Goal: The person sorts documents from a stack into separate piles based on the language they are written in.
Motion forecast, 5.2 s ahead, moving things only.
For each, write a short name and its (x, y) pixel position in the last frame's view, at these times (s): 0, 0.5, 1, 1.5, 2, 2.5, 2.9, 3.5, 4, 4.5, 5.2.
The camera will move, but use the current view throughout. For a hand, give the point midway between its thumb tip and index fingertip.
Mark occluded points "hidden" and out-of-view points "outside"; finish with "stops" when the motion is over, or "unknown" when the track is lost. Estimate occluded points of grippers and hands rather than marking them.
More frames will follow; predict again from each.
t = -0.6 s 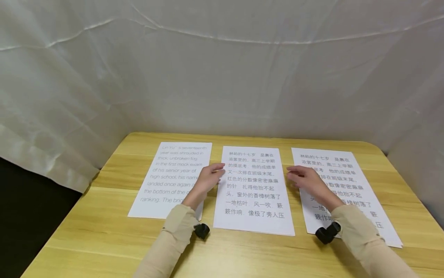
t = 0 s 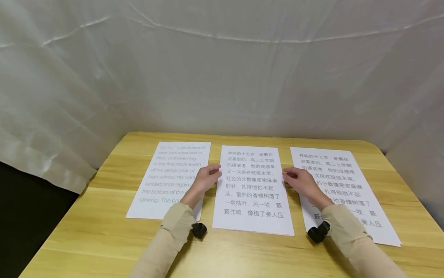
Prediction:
white sheet with Chinese text: (251, 185) (252, 186) (252, 186) (252, 185) (252, 184) (252, 182) (251, 179) (250, 179) (247, 176) stops
left hand: (223, 170) (223, 174) (221, 176) (224, 170) (223, 170) (221, 170) (220, 167) (218, 165) (214, 164) stops
right hand: (285, 173) (284, 174) (282, 174) (282, 173) (283, 172) (285, 171) (285, 169) (285, 169) (280, 167) stops

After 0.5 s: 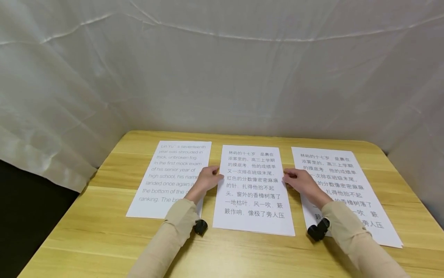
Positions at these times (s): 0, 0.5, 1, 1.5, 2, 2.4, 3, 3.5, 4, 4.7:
white sheet with Chinese text: (253, 185) (252, 186) (253, 185) (253, 184) (253, 182) (252, 179) (251, 179) (247, 176) stops
left hand: (223, 173) (221, 175) (225, 170) (224, 169) (222, 169) (220, 166) (219, 164) (215, 163) stops
right hand: (285, 174) (283, 174) (283, 173) (284, 172) (286, 171) (286, 169) (286, 169) (282, 167) stops

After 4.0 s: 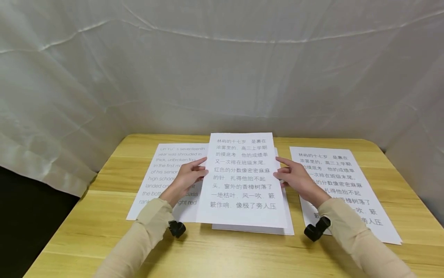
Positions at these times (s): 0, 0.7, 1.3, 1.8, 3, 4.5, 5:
white sheet with Chinese text: (241, 176) (241, 176) (264, 178) (279, 180) (312, 185) stops
left hand: (209, 164) (210, 166) (230, 168) (248, 170) (278, 171) (278, 174) (265, 173)
right hand: (276, 166) (276, 166) (298, 167) (314, 171) (348, 173) (352, 177) (327, 169)

